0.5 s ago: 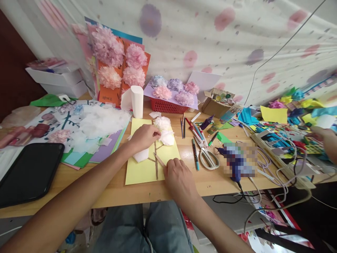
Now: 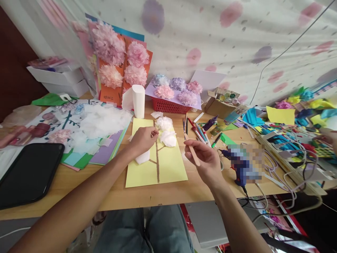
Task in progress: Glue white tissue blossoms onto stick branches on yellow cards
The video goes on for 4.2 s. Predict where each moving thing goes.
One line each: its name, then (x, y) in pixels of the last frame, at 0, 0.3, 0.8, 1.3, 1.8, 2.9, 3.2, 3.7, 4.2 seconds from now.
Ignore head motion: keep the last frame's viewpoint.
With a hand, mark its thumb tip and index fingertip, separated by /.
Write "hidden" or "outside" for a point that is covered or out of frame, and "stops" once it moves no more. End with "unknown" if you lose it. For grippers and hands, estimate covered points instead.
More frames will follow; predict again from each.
wooden craft stick: (192, 150) (184, 138) (178, 139) (177, 139) (181, 139) (183, 139) (183, 140) (183, 139) (187, 138)
left hand: (156, 135)/(158, 136) (160, 139)/(162, 140) (162, 138)/(162, 142) (159, 134)/(160, 138) (158, 133)/(160, 138) (161, 138)/(163, 139) (162, 137)/(164, 136) (165, 139)/(166, 140) (162, 138)/(167, 133)
right hand: (187, 153)/(186, 146) (180, 135)/(175, 143) (174, 136)/(171, 145) (173, 137)/(170, 143) (177, 137)/(172, 143) (182, 137)/(175, 141) (180, 136)/(175, 144) (183, 134)/(177, 143) (188, 134)/(181, 141)

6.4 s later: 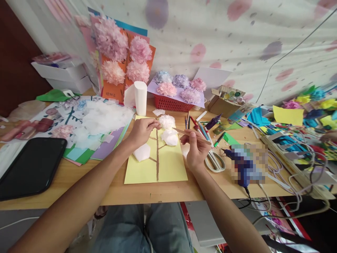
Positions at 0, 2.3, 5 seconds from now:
wooden craft stick: (193, 136) (257, 189) (194, 132)
left hand: (157, 123)/(161, 129) (165, 129)/(162, 136) (94, 216)/(95, 226)
right hand: (194, 132)/(184, 138) (261, 167)/(243, 171) (198, 126)/(188, 131)

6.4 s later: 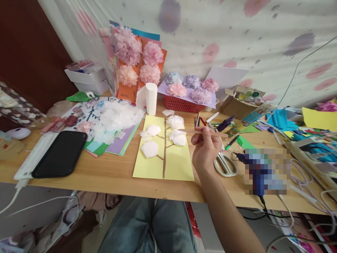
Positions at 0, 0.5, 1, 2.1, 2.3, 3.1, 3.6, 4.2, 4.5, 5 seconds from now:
wooden craft stick: (201, 132) (203, 133) (200, 133) (205, 157) (241, 157) (203, 149) (198, 152) (209, 146) (192, 145) (193, 146)
right hand: (206, 127)/(196, 131) (206, 126)/(196, 131) (206, 127)/(196, 132) (214, 148)/(200, 153) (240, 147)/(226, 154) (209, 144)/(195, 147) (202, 147)/(189, 150) (210, 139)/(199, 146) (193, 139)/(186, 147) (194, 141)/(186, 148)

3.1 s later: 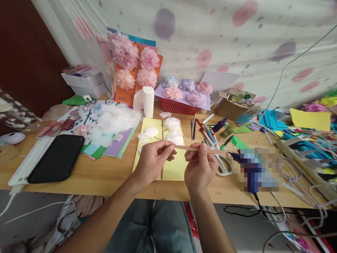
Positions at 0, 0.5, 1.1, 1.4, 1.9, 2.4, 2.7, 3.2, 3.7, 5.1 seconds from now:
wooden craft stick: (199, 150) (194, 152) (204, 146) (188, 146) (189, 147) (190, 148) (193, 152) (139, 156) hidden (190, 138)
left hand: (175, 146)/(177, 150) (167, 144)/(171, 151) (161, 174)/(166, 175) (122, 135)/(125, 132) (142, 132)/(141, 137) (128, 125)/(131, 120) (125, 113)/(129, 111) (147, 105)/(152, 103) (136, 130)/(137, 131) (169, 135)/(171, 135)
right hand: (204, 144)/(191, 148) (198, 147)/(185, 150) (205, 140)/(195, 146) (190, 140)/(182, 148) (190, 142)/(183, 149) (191, 142)/(183, 150) (194, 144)/(184, 153) (117, 167)/(122, 170) (167, 162)/(170, 180) (189, 135)/(186, 140)

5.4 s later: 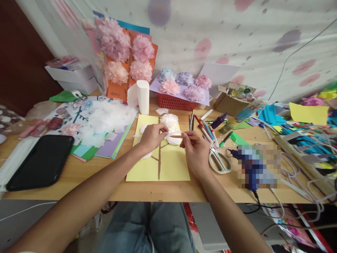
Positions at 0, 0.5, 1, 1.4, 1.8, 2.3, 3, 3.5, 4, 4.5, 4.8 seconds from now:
left hand: (167, 133)/(169, 133) (166, 133)/(169, 133) (164, 132)/(166, 132) (158, 125)/(159, 129) (159, 128)/(160, 131) (166, 151)/(165, 132) (166, 152)/(165, 132) (143, 118)/(143, 120) (135, 119)/(133, 127) (133, 127)/(135, 131) (136, 135)/(136, 135)
right hand: (183, 134)/(180, 138) (181, 134)/(179, 139) (185, 132)/(182, 139) (182, 134)/(180, 138) (183, 134)/(180, 140) (182, 135)/(179, 140) (185, 135)/(181, 141) (186, 137)/(182, 147) (183, 136)/(179, 143) (186, 137)/(182, 143) (186, 137)/(182, 144)

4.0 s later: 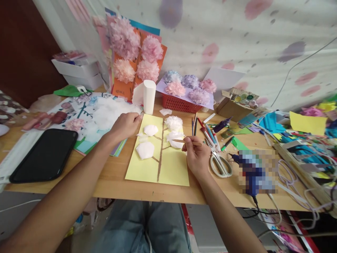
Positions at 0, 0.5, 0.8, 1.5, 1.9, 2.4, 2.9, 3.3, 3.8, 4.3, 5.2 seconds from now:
left hand: (140, 118)/(137, 126) (138, 126)/(138, 130) (140, 134)/(140, 134) (167, 139)/(171, 137) (167, 136)/(169, 134) (168, 137)/(169, 137) (168, 137)/(168, 138) (169, 138)/(169, 138) (162, 137)/(166, 133) stops
right hand: (187, 138)/(182, 144) (190, 139)/(185, 145) (191, 139)/(186, 145) (196, 140)/(191, 146) (193, 141)/(187, 147) (190, 141)/(185, 148) (185, 142)/(182, 146) stops

